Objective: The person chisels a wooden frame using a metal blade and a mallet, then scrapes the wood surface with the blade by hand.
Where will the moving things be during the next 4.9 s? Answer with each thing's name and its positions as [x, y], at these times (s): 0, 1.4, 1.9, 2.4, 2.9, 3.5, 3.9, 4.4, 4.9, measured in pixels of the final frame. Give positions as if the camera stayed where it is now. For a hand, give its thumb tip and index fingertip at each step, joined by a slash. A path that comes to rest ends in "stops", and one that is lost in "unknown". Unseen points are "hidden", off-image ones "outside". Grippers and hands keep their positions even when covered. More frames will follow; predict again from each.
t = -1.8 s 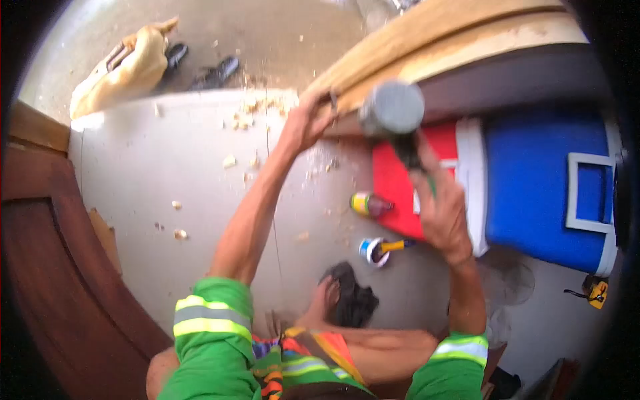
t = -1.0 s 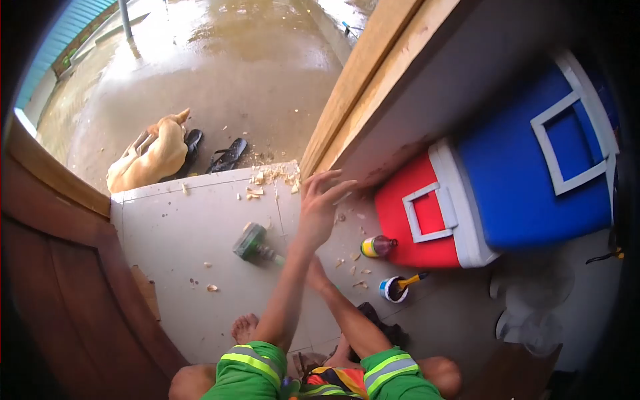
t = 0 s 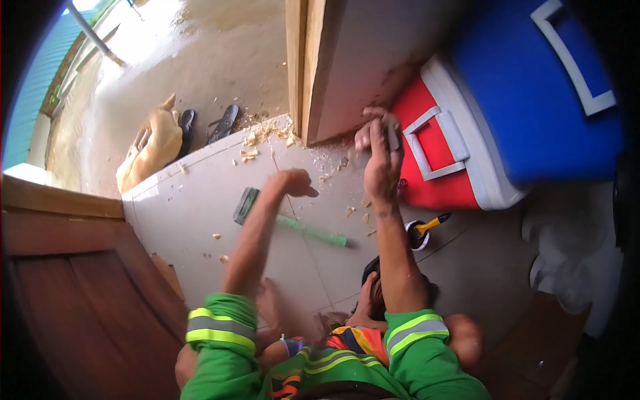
flat metal blade: [392, 138] [264, 67] [278, 75] [278, 58] [277, 73] [273, 71] [274, 82] [272, 79] [279, 76]
left hand: [315, 176]/[304, 166] [225, 171]/[229, 161] [227, 171]/[231, 161] [230, 165]/[235, 155] [222, 146]/[235, 138] [137, 221]/[151, 216] [133, 234]/[132, 222] [154, 236]/[153, 234] [154, 218]/[153, 229]
right hand: [377, 122]/[365, 129] [248, 38]/[266, 55] [266, 39]/[280, 56] [258, 4]/[274, 45] [262, 24]/[288, 50] [257, 30]/[275, 57] [273, 36]/[284, 61] [263, 42]/[280, 62] [274, 33]/[288, 55]

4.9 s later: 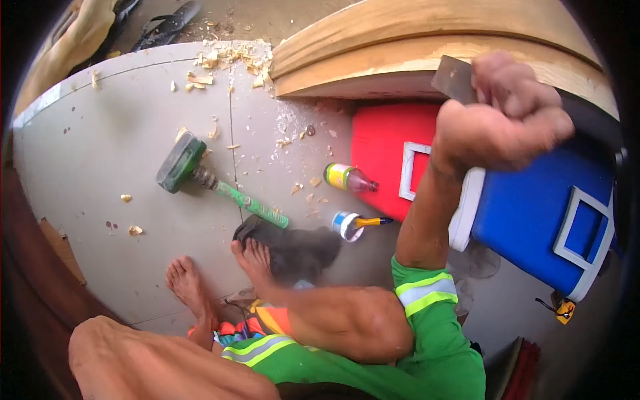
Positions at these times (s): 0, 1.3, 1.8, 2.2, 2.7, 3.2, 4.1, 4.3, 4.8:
flat metal blade: [464, 83] [490, 102] [502, 107] [417, 74] [455, 76] [430, 68] [494, 103] [440, 72] [465, 86]
left hand: outside [195, 293]/[237, 278] [209, 289]/[245, 266] [202, 256]/[227, 235] [210, 245]/[233, 227] [207, 243]/[227, 224] [217, 241]/[237, 219] [223, 253]/[242, 228] [217, 229]/[236, 212]
right hand: [572, 135]/[523, 114] [574, 156]/[524, 115] [575, 150]/[529, 113] [533, 117]/[487, 86] [567, 123]/[524, 116] [539, 128]/[489, 89] [584, 176]/[543, 125] [556, 114]/[507, 87] [580, 145]/[532, 124]

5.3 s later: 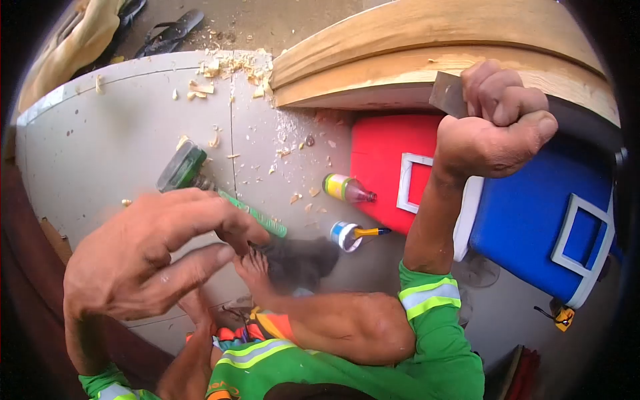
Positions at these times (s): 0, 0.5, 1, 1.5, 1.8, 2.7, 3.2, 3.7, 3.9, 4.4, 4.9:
green-handled mallet: [206, 184] [206, 184] [206, 184] [206, 184] [172, 172] [381, 117] [496, 184] [489, 156] [492, 144] [507, 83] [517, 69]
flat metal blade: [458, 97] [457, 96] [341, 136] [262, 172] [196, 130] [507, 81] [531, 188] [484, 63] [475, 55] [466, 62] [464, 54]
left hand: [232, 261]/[248, 240] [225, 268]/[242, 246] [264, 248]/[274, 188] [252, 199]/[248, 151] [210, 142]/[198, 90] [519, 91]/[515, 54] [548, 230]/[556, 132] [490, 87]/[488, 27] [476, 79]/[481, 29] [475, 77]/[475, 19] [477, 70]/[466, 7]
right hand: [567, 154]/[517, 131] [564, 160]/[519, 129] [504, 185]/[456, 175] [295, 163]/[288, 143] [220, 202]/[229, 185] [441, 264]/[439, 240] [494, 327]/[499, 303] [509, 304]/[536, 269] [521, 280]/[554, 248] [552, 262]/[600, 223] [568, 238]/[591, 180]

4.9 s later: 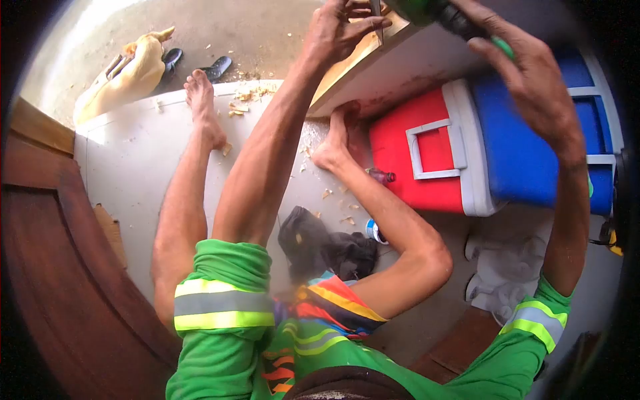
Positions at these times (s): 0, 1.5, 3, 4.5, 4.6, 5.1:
green-handled mallet: [455, 20] [491, 1] [521, 6] [517, 33] [530, 35] [525, 32]
flat metal blade: [378, 18] [375, 16] [376, 33] [374, 26] [375, 28] [381, 40]
left hand: [386, 21]/outside [384, 16]/outside [383, 21]/outside [378, 7]/outside outside [392, 29]/outside
right hand: [477, 46]/[454, 5] [444, 6]/outside [439, 0]/outside outside [504, 13]/outside [501, 50]/[497, 3]

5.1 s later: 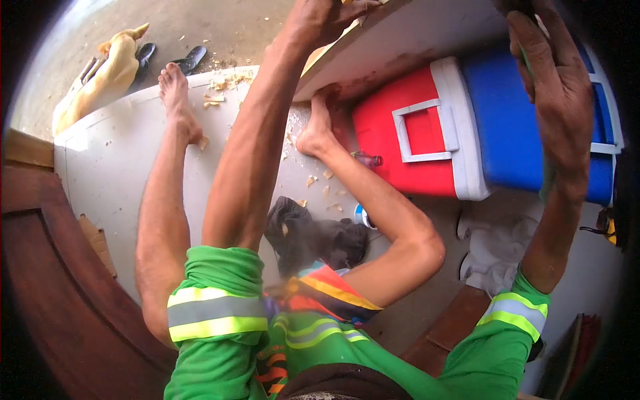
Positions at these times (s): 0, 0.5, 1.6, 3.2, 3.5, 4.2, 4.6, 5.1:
green-handled mallet: [520, 12] [485, 11] hidden hidden hidden hidden outside outside
flat metal blade: [361, 15] [355, 10] [348, 15] [357, 13] [353, 10] outside [340, 18] [353, 14]
left hand: [374, 3]/outside [371, 4]/outside [352, 0]/outside outside outside outside [347, 7]/outside outside
right hand: [506, 24]/outside [474, 31]/outside unknown

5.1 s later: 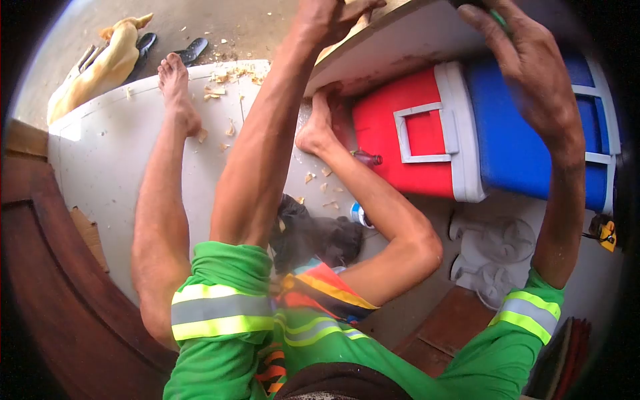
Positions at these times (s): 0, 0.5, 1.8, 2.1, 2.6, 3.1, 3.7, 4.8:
green-handled mallet: [485, 8] outside outside outside [504, 15] outside [491, 1] [432, 9]
flat metal blade: [368, 14] [344, 13] [369, 15] [366, 15] [366, 18] [363, 12] [363, 19] [351, 16]
left hand: outside [356, 14]/outside [382, 4]/outside [379, 4]/outside [375, 2]/outside [373, 1]/outside [370, 4]/outside [362, 13]/outside
right hand: [489, 11]/outside [478, 13]/outside [502, 14]/outside [492, 9]/outside outside outside [499, 18]/outside [437, 28]/outside

